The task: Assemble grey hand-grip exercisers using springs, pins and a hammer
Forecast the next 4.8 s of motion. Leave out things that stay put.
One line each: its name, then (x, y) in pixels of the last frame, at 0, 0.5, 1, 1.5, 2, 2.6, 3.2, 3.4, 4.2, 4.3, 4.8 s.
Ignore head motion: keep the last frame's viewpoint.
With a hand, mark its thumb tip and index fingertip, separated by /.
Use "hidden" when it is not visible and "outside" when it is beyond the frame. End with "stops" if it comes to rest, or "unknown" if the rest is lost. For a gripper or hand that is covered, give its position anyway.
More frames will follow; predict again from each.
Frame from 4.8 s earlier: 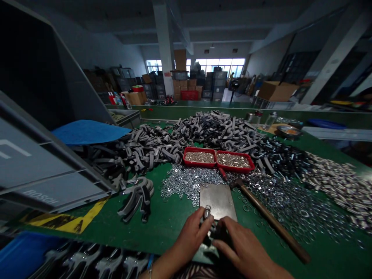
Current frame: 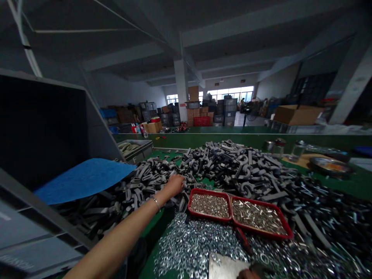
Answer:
wooden-handled claw hammer: (263, 272) (263, 272) (263, 272) (263, 272) (263, 272) (263, 272) (263, 272) (263, 272) outside outside outside
grey grip handle, mating half: hidden (188, 173) outside outside outside outside outside outside outside outside outside
left hand: (186, 184)/(186, 180) (198, 176)/(197, 172) (209, 245)/(214, 252) outside outside outside (252, 215)/(248, 207) (253, 216)/(249, 210) outside outside outside

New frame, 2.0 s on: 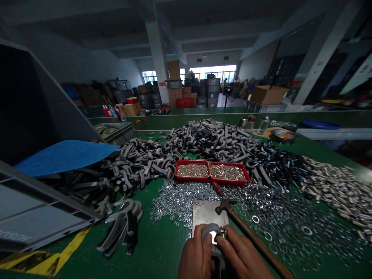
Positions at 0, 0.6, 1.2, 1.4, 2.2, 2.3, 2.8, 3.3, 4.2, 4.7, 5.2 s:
wooden-handled claw hammer: (250, 233) (250, 233) (250, 233) (250, 233) (243, 222) (242, 220) (251, 218) hidden hidden (266, 221) (266, 221)
red-handled screwdriver: (218, 189) (218, 189) (218, 189) (218, 189) (218, 189) (218, 189) (218, 189) (218, 189) (226, 193) (218, 204) (210, 191)
grey grip handle with spring fitted: (220, 252) (219, 230) (207, 231) (207, 231) (211, 227) (214, 227) (218, 233) (214, 230) stops
grey grip handle, mating half: (206, 236) (209, 218) (201, 216) (201, 216) (206, 216) (209, 215) (214, 215) (210, 217) (203, 223) (202, 233) (201, 232)
left hand: (208, 233)/(212, 232) (220, 241)/(210, 219) (224, 172)/(223, 167) (225, 173)/(224, 170) (209, 211)/(208, 214) (211, 212)/(210, 217) (218, 229)/(218, 222) (208, 230)/(205, 200) (206, 227)/(205, 214) stops
right hand: (219, 240)/(214, 241) (220, 221)/(219, 221) (222, 172)/(223, 170) (227, 168)/(226, 169) (227, 214)/(223, 217) (233, 216)/(230, 213) (247, 222)/(246, 221) unknown

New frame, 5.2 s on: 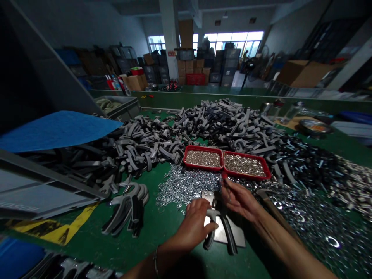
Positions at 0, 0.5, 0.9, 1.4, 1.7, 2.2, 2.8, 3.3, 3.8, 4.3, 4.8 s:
red-handled screwdriver: (225, 184) (235, 198) (232, 203) (247, 184) (245, 192) (246, 194) stops
grey grip handle with spring fitted: (227, 228) (228, 228) (226, 228) (227, 226) (229, 221) (229, 221) (229, 221) (232, 239) (233, 240) (234, 234) (235, 234)
left hand: (215, 224)/(213, 207) (215, 225)/(213, 209) (216, 225)/(213, 209) (217, 227)/(214, 208) (208, 177)/(208, 178) (201, 156)/(199, 153) (198, 157)/(199, 157) (203, 212)/(203, 211) (210, 210)/(211, 215) (215, 210)/(214, 211) (217, 211)/(214, 212)
right hand: (228, 183)/(228, 179) (231, 198)/(231, 200) (226, 206)/(226, 205) (246, 183)/(237, 188) (252, 186)/(250, 180) (209, 157)/(211, 156) (217, 165)/(218, 168) (220, 213)/(219, 215) (225, 221)/(216, 215) (236, 228)/(227, 220) (236, 228)/(228, 221)

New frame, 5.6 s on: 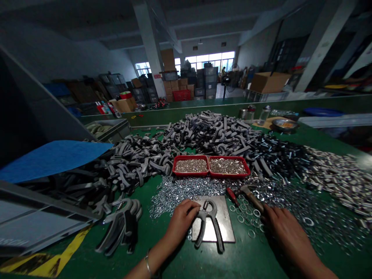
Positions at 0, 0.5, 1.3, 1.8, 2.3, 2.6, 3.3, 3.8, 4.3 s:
wooden-handled claw hammer: (265, 212) (243, 222) hidden hidden hidden (238, 207) (231, 226) (235, 215) (240, 200)
grey grip handle with spring fitted: (216, 227) (207, 227) (216, 223) (217, 223) (216, 223) (215, 222) (214, 226) (205, 226) (116, 219)
grey grip handle, mating half: (202, 226) (197, 227) (203, 224) (203, 226) (203, 227) (203, 225) (202, 229) (198, 234) (103, 228)
left hand: (198, 207)/(202, 209) (189, 209)/(190, 210) (206, 196)/(208, 201) (206, 196)/(207, 201) (207, 202)/(208, 205) (201, 205)/(203, 201) (197, 214)/(200, 217) (193, 220)/(193, 218) (98, 218)/(104, 210)
right hand: (265, 216)/(263, 211) (245, 236)/(240, 228) unknown

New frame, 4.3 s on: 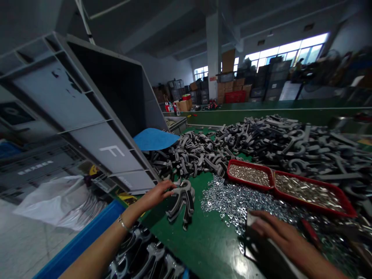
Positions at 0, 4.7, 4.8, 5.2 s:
grey plastic grip handle: hidden (217, 211) (227, 226) (230, 218)
metal spring with black adjuster: hidden (302, 220) (297, 220) (297, 207)
left hand: (173, 190)/(175, 186) (221, 218)/(224, 216) (222, 224)/(228, 224) (234, 221)/(235, 221)
right hand: (244, 220)/(237, 217) (306, 208)/(313, 220) (300, 209)/(301, 219) (300, 206)/(292, 201)

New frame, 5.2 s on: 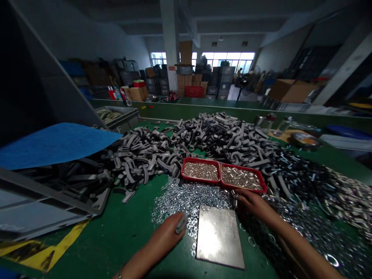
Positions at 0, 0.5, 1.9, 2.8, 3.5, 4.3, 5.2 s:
grey plastic grip handle: (181, 225) (196, 220) (225, 228) (201, 234) (205, 239) (203, 244) (205, 238)
metal spring with black adjuster: (235, 198) (235, 201) (272, 212) (230, 247) (234, 249) (231, 253) (233, 247)
left hand: (185, 228)/(186, 227) (212, 222)/(211, 219) (244, 233)/(239, 231) (221, 236)/(219, 233) (226, 244)/(223, 243) (224, 247)/(221, 246) (208, 246)/(211, 228)
right hand: (237, 197)/(232, 192) (241, 195)/(234, 193) (278, 215)/(270, 212) (231, 250)/(233, 249) (235, 254)/(236, 248) (236, 245)/(239, 256) (239, 244)/(237, 242)

